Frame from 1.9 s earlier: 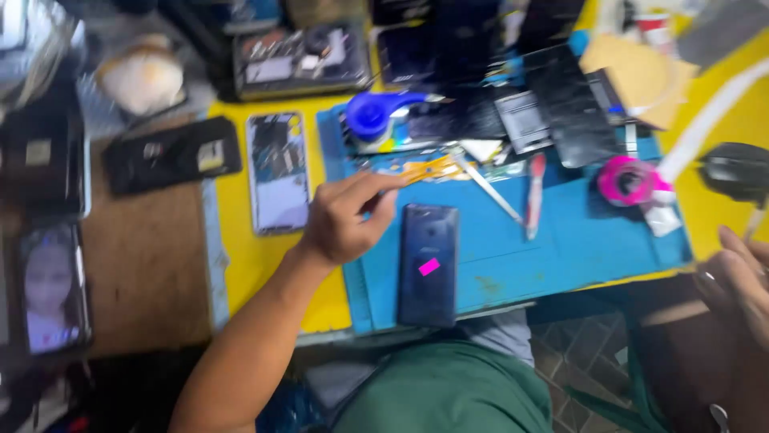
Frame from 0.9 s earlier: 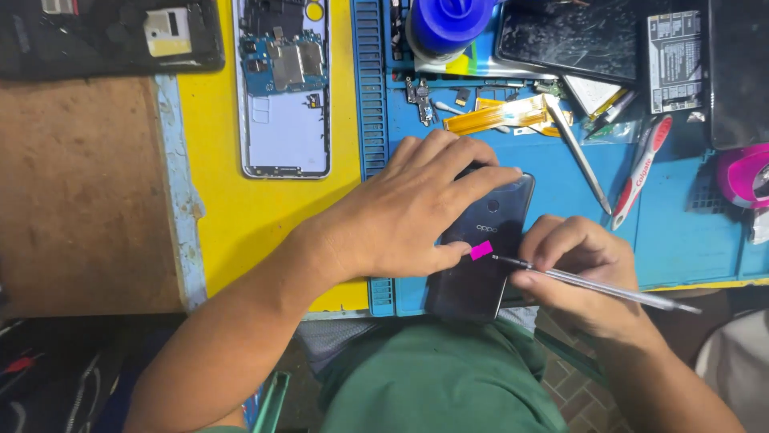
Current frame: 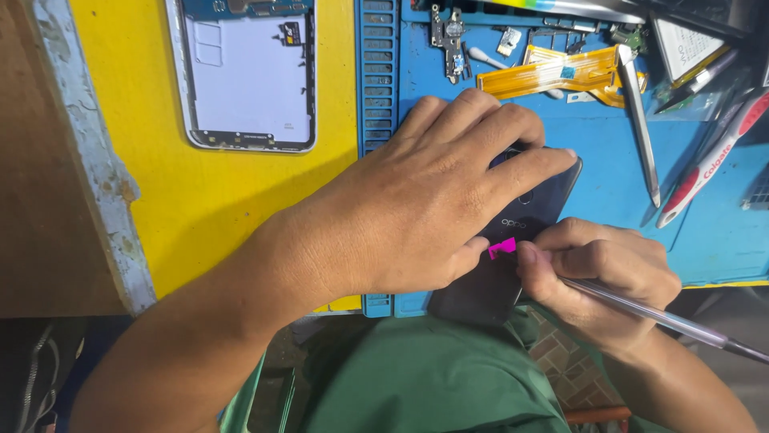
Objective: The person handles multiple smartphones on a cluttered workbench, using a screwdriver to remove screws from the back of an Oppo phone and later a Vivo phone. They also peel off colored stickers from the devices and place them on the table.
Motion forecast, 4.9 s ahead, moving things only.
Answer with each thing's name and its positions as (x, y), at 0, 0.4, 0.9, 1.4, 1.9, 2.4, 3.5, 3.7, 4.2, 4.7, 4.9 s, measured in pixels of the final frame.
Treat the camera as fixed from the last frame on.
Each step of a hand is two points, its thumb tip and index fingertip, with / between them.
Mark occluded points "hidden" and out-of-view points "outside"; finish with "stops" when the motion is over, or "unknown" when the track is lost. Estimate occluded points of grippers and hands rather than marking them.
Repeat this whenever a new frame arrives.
clear ballpoint pen: (639, 308) (638, 307) (634, 304) (635, 304) (636, 297) (637, 298) (640, 298) (644, 288) (635, 316) stops
right hand: (519, 245)/(565, 279) (517, 247)/(562, 282) (516, 240)/(558, 276) (522, 242)/(563, 277) (528, 241)/(570, 277) (528, 239)/(569, 273) (536, 234)/(570, 272) (551, 239)/(584, 265) (524, 253)/(564, 284) stops

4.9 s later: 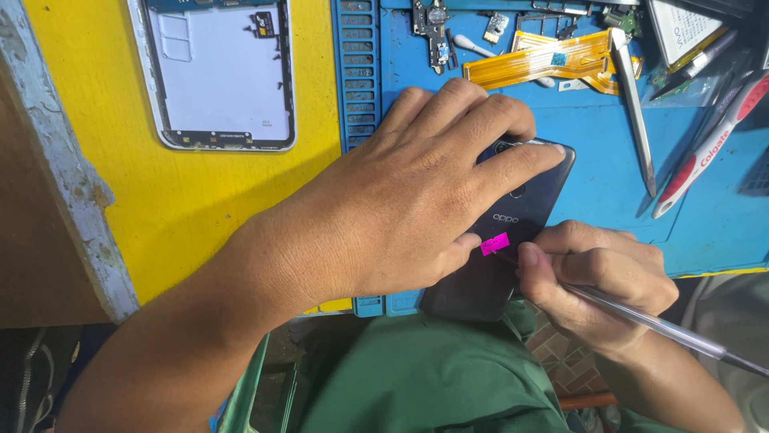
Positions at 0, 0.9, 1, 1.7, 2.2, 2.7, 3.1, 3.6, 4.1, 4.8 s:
dark Oppo phone with pink sticker: (500, 230) (501, 228) (501, 229) (517, 258) (519, 244) (458, 298) (702, 131) outside outside (708, 80)
clear ballpoint pen: (634, 315) (642, 306) (642, 306) outside outside outside outside outside hidden hidden
left hand: (479, 236)/(553, 157) (480, 233)/(554, 154) (479, 232)/(555, 154) (489, 237)/(567, 150) (551, 292)/(549, 172) (454, 374)/(474, 210) (518, 80)/outside outside unknown
right hand: (521, 246)/(564, 282) (534, 237)/(576, 280) (535, 237)/(575, 279) (640, 217)/(617, 256) (648, 152)/(667, 121) (605, 113)/(626, 63) (668, 61)/(646, 43) (667, 49)/(642, 44) (483, 220)/(479, 170) (554, 141)/(552, 52)

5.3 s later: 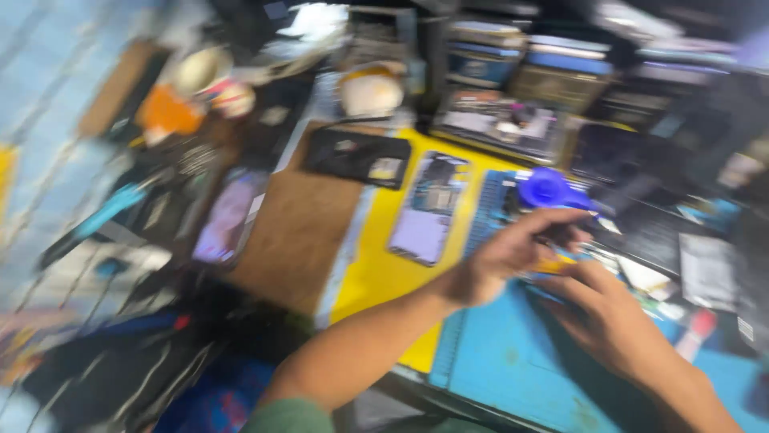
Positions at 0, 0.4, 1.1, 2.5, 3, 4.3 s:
dark Oppo phone with pink sticker: (565, 235) (541, 224) (565, 249) (569, 281) (576, 285) (573, 268)
left hand: (548, 253)/(584, 219) (498, 199)/(590, 230) (532, 212)/(609, 266) (541, 237)/(610, 296) (549, 244)/(617, 302) (549, 228)/(619, 288)
right hand: (547, 312)/(534, 286) (565, 294)/(565, 280) (640, 274)/(626, 268) (630, 269)/(632, 268) (638, 261)/(632, 269) (635, 262)/(622, 248)

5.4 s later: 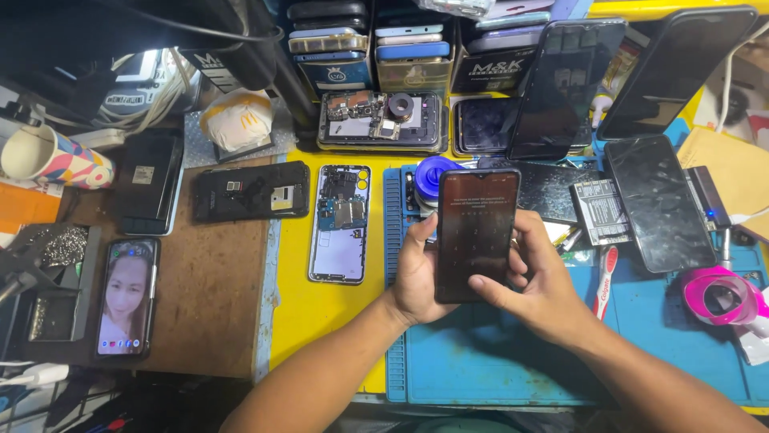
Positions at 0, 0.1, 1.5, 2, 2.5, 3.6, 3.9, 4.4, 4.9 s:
dark Oppo phone with pink sticker: (476, 237) (477, 238) (476, 240) (498, 254) (492, 253) (485, 250) (468, 233) (463, 234) (477, 254)
left hand: (436, 219)/(504, 232) (436, 220)/(500, 228) (445, 220)/(497, 235) (473, 244)/(522, 255) (468, 230)/(516, 258) (452, 220)/(502, 243) (431, 210)/(487, 225) (424, 211)/(483, 222) (432, 215)/(511, 264)
right hand: (472, 280)/(490, 218) (471, 281)/(489, 220) (477, 280)/(493, 226) (493, 258)/(554, 181) (495, 259)/(544, 184) (507, 274)/(537, 178) (491, 286)/(506, 190) (503, 266)/(509, 206) (509, 266)/(500, 263)

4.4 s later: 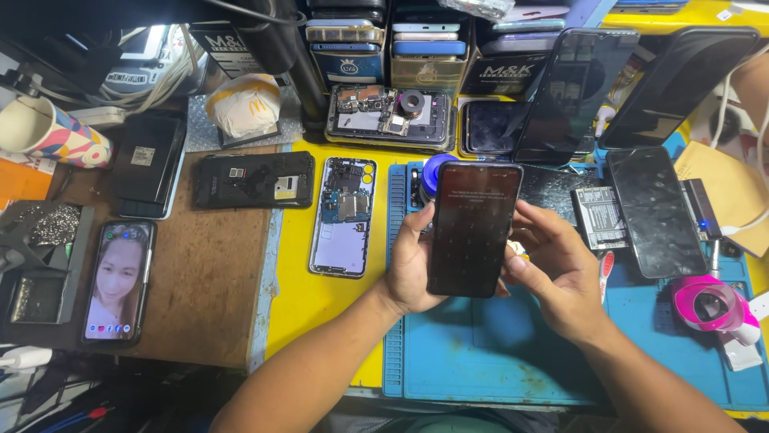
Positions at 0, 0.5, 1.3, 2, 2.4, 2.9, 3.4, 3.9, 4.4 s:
dark Oppo phone with pink sticker: (473, 230) (486, 250) (486, 255) (487, 254) (486, 254) (485, 253) (483, 252) (486, 259) (486, 253)
left hand: (435, 206)/(494, 219) (441, 210)/(518, 261) (449, 224)/(514, 262) (454, 223)/(519, 260) (450, 222)/(515, 265) (450, 219)/(516, 269) stops
right hand: (509, 264)/(517, 206) (519, 262)/(510, 259) (515, 266)/(511, 263) (511, 264)/(507, 261) (513, 265)/(509, 261) (511, 264)/(509, 262) (512, 265)/(512, 263) (520, 266)/(522, 266) (518, 263)/(514, 264)

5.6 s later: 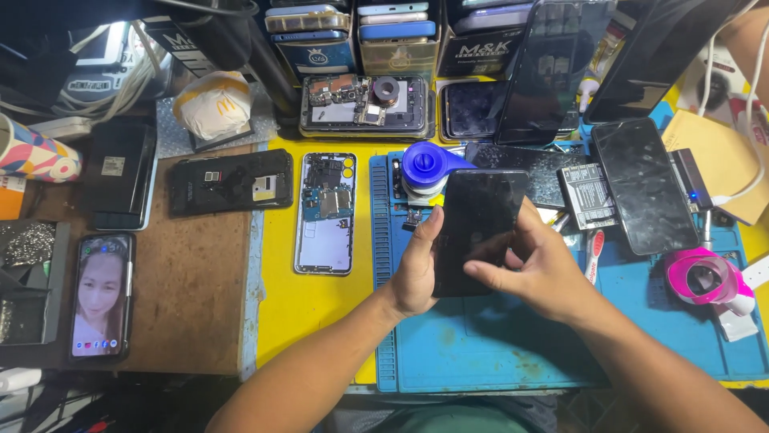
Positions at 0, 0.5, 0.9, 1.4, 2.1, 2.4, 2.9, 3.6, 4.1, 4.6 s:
dark Oppo phone with pink sticker: (478, 233) (474, 233) (481, 213) (293, 337) outside outside (85, 327) stops
clear ballpoint pen: hidden hidden hidden (470, 264) (453, 246) (452, 249) (476, 252) stops
left hand: (444, 205)/(505, 222) (428, 193)/(498, 207) (493, 285)/(460, 188) (288, 284)/(368, 243) (104, 310)/(19, 300) (123, 295)/(43, 291) (135, 294)/(74, 268) (205, 300)/(163, 260) (495, 239)/(448, 269) (467, 226)/(430, 256)
right hand: (471, 270)/(478, 216) (491, 236)/(487, 230) (507, 223)/(525, 209) (523, 229)/(501, 227) (486, 243)/(480, 244) (480, 246)/(478, 254) (476, 270)/(472, 269) (475, 276)/(471, 277) (494, 253)/(490, 258) (604, 191)/(606, 184)

